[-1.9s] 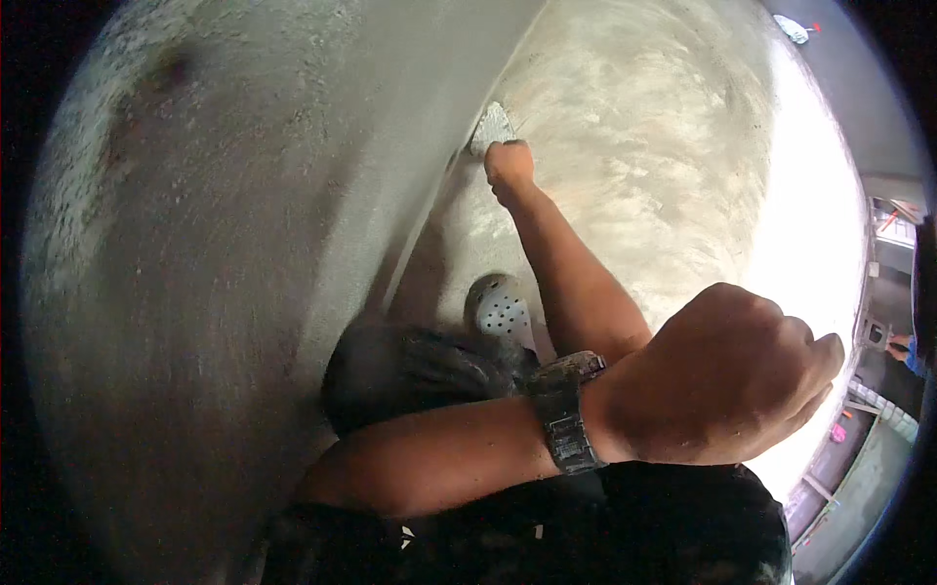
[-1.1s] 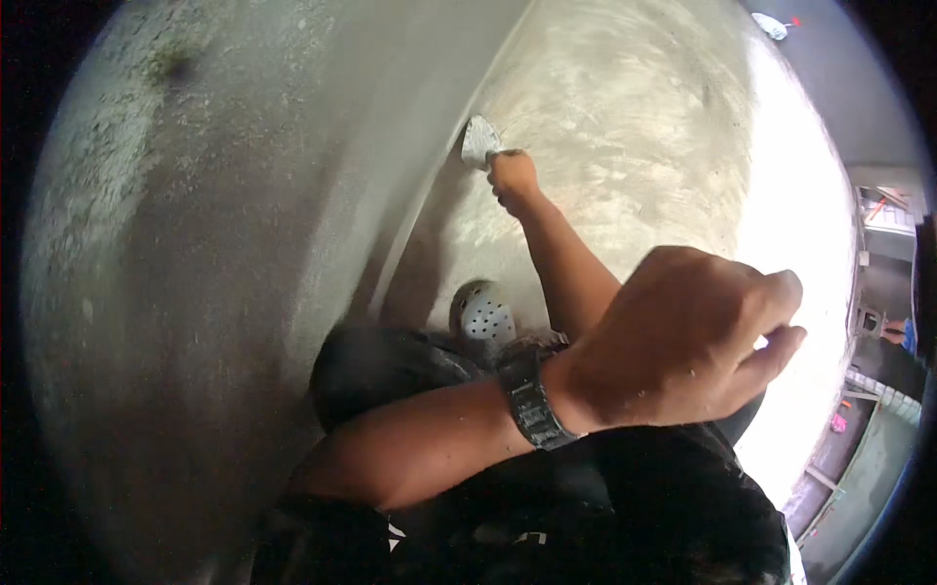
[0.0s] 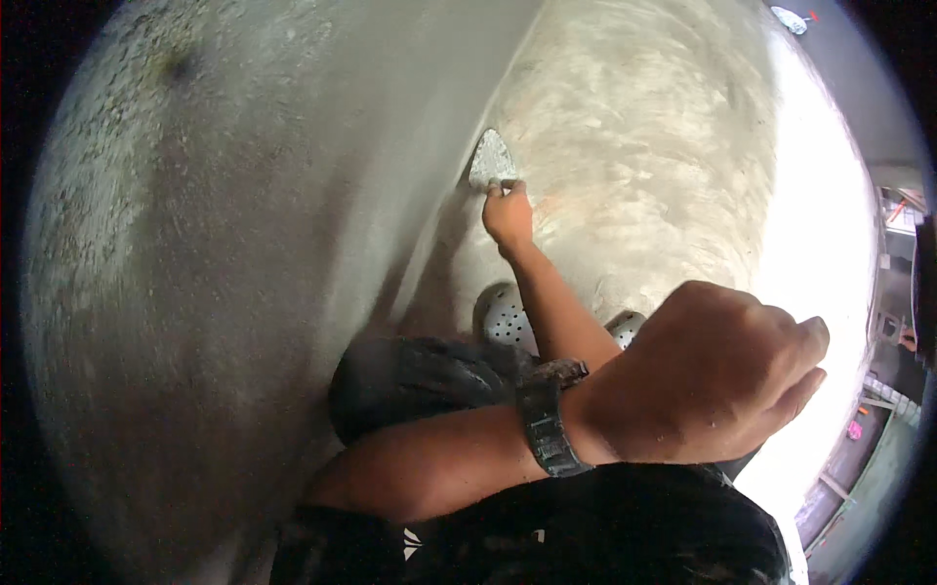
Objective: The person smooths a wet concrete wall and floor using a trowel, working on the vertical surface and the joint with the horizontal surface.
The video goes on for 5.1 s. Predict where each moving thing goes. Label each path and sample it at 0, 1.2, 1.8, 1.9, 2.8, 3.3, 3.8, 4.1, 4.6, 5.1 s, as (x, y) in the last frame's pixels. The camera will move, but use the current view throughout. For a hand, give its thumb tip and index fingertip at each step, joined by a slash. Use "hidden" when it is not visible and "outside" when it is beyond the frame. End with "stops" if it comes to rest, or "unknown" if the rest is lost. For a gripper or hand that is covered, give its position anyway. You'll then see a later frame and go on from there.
pointed steel trowel: (492, 162) (559, 89) (495, 228) (493, 235) (514, 207) (481, 273) (502, 216) (493, 243) (491, 236) (511, 186)
left hand: (802, 375)/(789, 359) (829, 353)/(811, 333) (822, 372)/(804, 355) (820, 379)/(803, 360) (830, 399)/(808, 380) (817, 398)/(793, 385) (810, 411)/(787, 405) (806, 405)/(790, 394) (775, 377)/(755, 375) (774, 403)/(765, 390)
right hand: (491, 182)/(505, 186) (561, 103)/(575, 106) (521, 267)/(522, 258) (525, 269)/(527, 261) (532, 232)/(553, 246) (518, 285)/(533, 282) (516, 253)/(518, 258) (515, 267)/(520, 283) (505, 263)/(511, 273) (557, 176)/(553, 174)

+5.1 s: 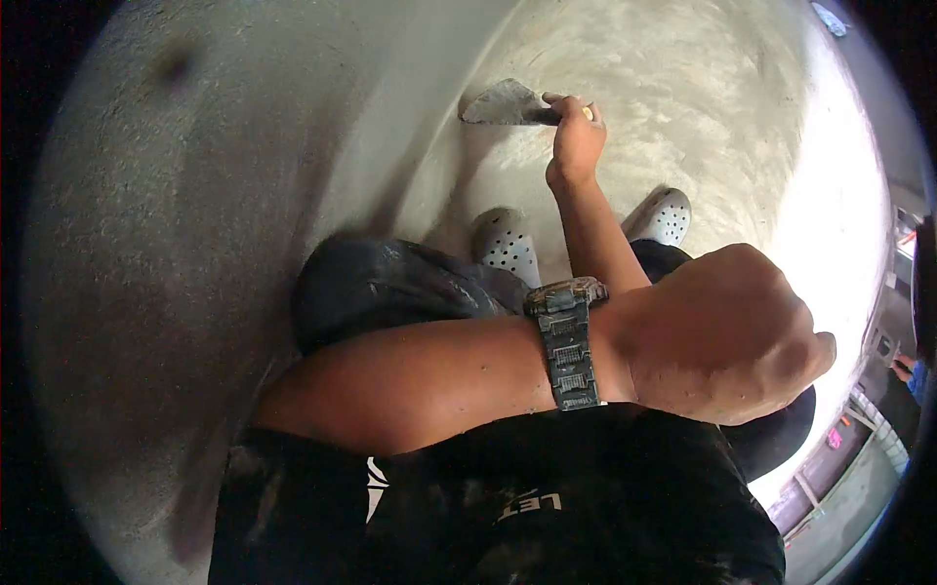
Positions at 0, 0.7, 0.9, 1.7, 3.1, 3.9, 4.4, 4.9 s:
pointed steel trowel: (508, 105) (502, 142) (518, 89) (501, 70) (481, 99) (459, 222) (521, 115) (539, 143)
left hand: (788, 372)/(780, 355) (785, 378)/(783, 360) (793, 376)/(782, 349) (795, 387)/(799, 353) (784, 375)/(788, 354) (785, 381)/(785, 350) (807, 396)/(815, 354) (793, 383)/(803, 347)
right hand: (559, 98)/(555, 95) (538, 162)/(537, 163) (553, 127)/(557, 120) (559, 84)/(577, 82) (509, 106)/(544, 114) (513, 231)/(514, 229) (521, 147)/(535, 166) (565, 155)/(585, 178)

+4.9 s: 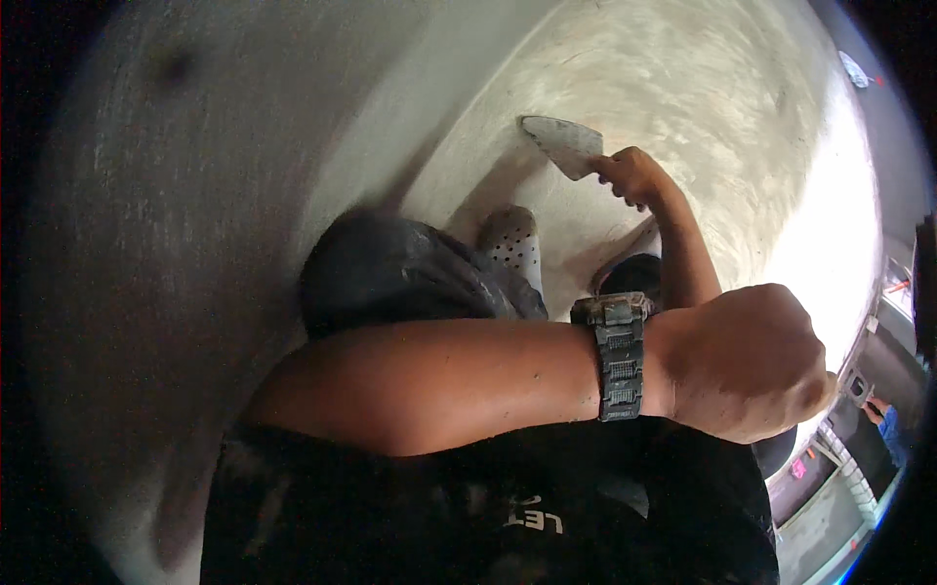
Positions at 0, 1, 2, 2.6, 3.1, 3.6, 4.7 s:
pointed steel trowel: (567, 146) (515, 144) (524, 139) (547, 129) (501, 167) (545, 130) (881, 365)
left hand: (791, 417)/(804, 387) (802, 415)/(809, 385) (797, 416)/(803, 385) (801, 419)/(797, 386) (799, 409)/(805, 380) (767, 517)/(769, 442) outside
right hand: (591, 164)/(605, 188) (532, 172)/(547, 181) (560, 166)/(576, 177) (584, 160)/(591, 171) (538, 189)/(556, 191) (556, 178)/(571, 185) (880, 373)/(875, 357)

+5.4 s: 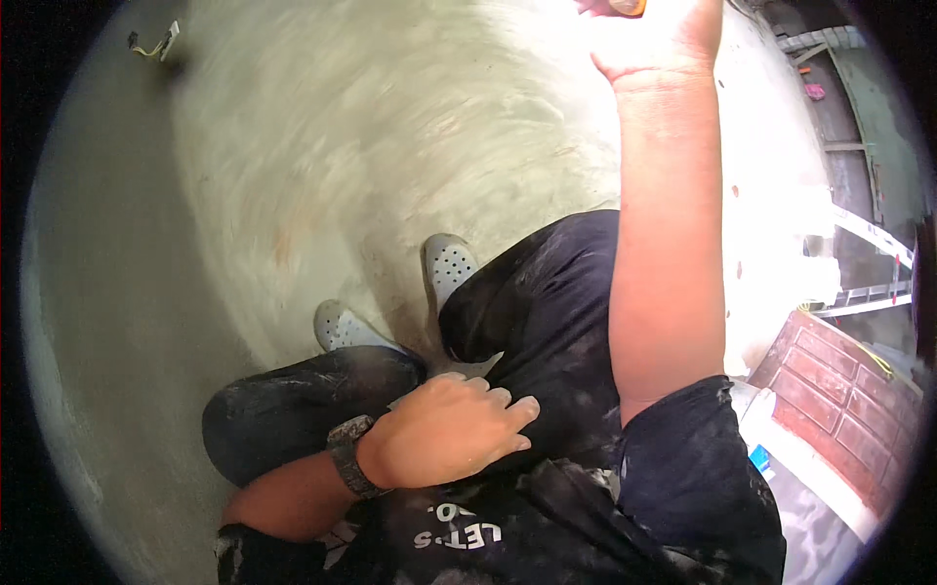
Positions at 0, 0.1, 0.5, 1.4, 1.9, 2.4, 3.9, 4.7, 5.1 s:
pointed steel trowel: (627, 6) outside outside outside (330, 3) outside outside outside (348, 4)
left hand: (521, 447)/(510, 419) (520, 446)/(510, 418) (499, 411)/(483, 388) (515, 405)/(500, 375) (512, 408)/(488, 380) stops
right hand: outside outside outside/(320, 10) (342, 15)/(354, 33) (310, 48)/(321, 68) (338, 36)/(347, 56) (334, 41)/(347, 58) (330, 44)/(341, 62) (328, 49)/(340, 65)

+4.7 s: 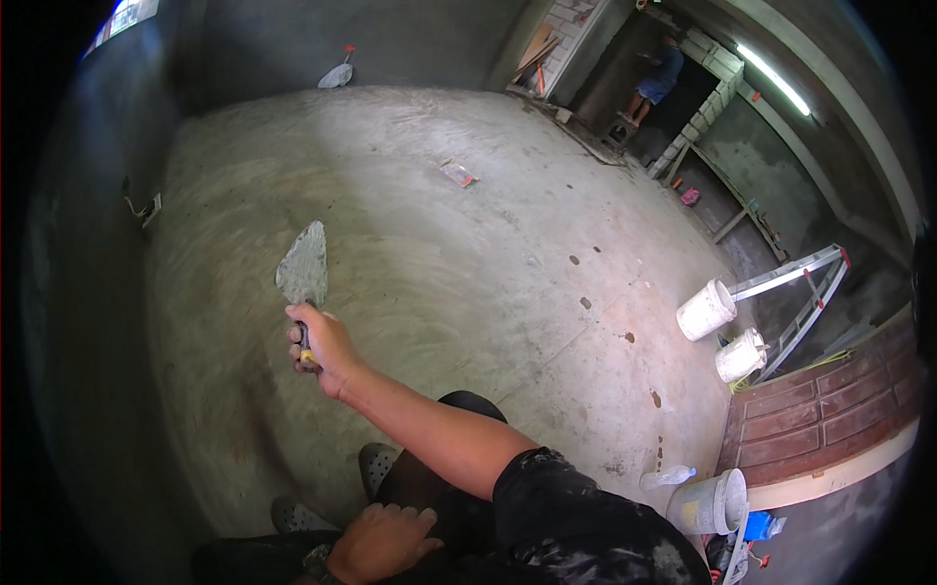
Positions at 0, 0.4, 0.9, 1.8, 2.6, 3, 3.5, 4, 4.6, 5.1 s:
pointed steel trowel: (303, 273) (300, 277) (299, 278) (294, 280) (296, 279) (297, 280) (296, 280) (296, 279) (314, 276) (379, 254)
left hand: (437, 541)/(421, 523) (440, 545)/(421, 527) (439, 544)/(422, 526) (438, 544)/(419, 526) (436, 546)/(419, 528) (439, 545)/(421, 527) (439, 545)/(421, 527) (435, 542)/(421, 527) (254, 554)/(419, 542) outside
right hand: (292, 307)/(298, 319) (290, 309)/(297, 320) (289, 311)/(296, 320) (286, 313)/(292, 323) (287, 313)/(292, 322) (288, 311)/(294, 322) (287, 312)/(294, 323) (288, 311)/(294, 321) (312, 302)/(319, 313) (387, 234)/(382, 253)

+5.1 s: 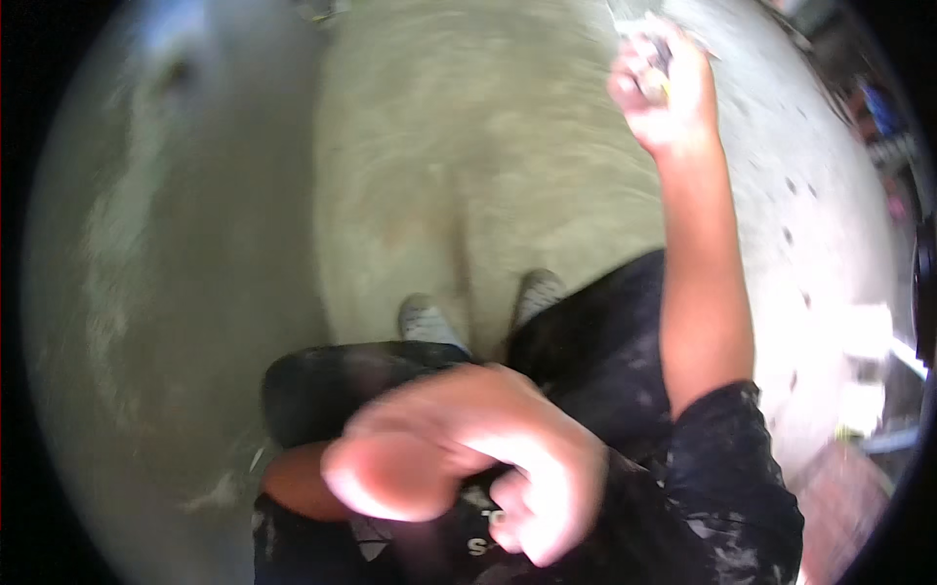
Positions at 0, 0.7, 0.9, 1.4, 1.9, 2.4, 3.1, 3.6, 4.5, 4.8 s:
pointed steel trowel: (651, 37) (672, 346) (681, 332) (684, 302) (673, 308) (663, 314) (681, 311) (648, 315) (645, 321) (655, 318)
left hand: (267, 492)/(539, 536) (302, 206)/(295, 207) (300, 214)/(294, 217) (279, 249)/(277, 254) (290, 224)/(288, 226) (264, 247)/(268, 250) (263, 237)/(267, 238) (258, 240)/(263, 241) stops
right hand: (666, 20)/(657, 36) (672, 363)/(669, 377) (676, 349)/(670, 367) (673, 320)/(667, 331) (594, 338)/(600, 347) (655, 332)/(657, 350) (662, 328)/(662, 343) (661, 342)/(659, 346) (655, 341)/(657, 358) (660, 336)/(659, 355)

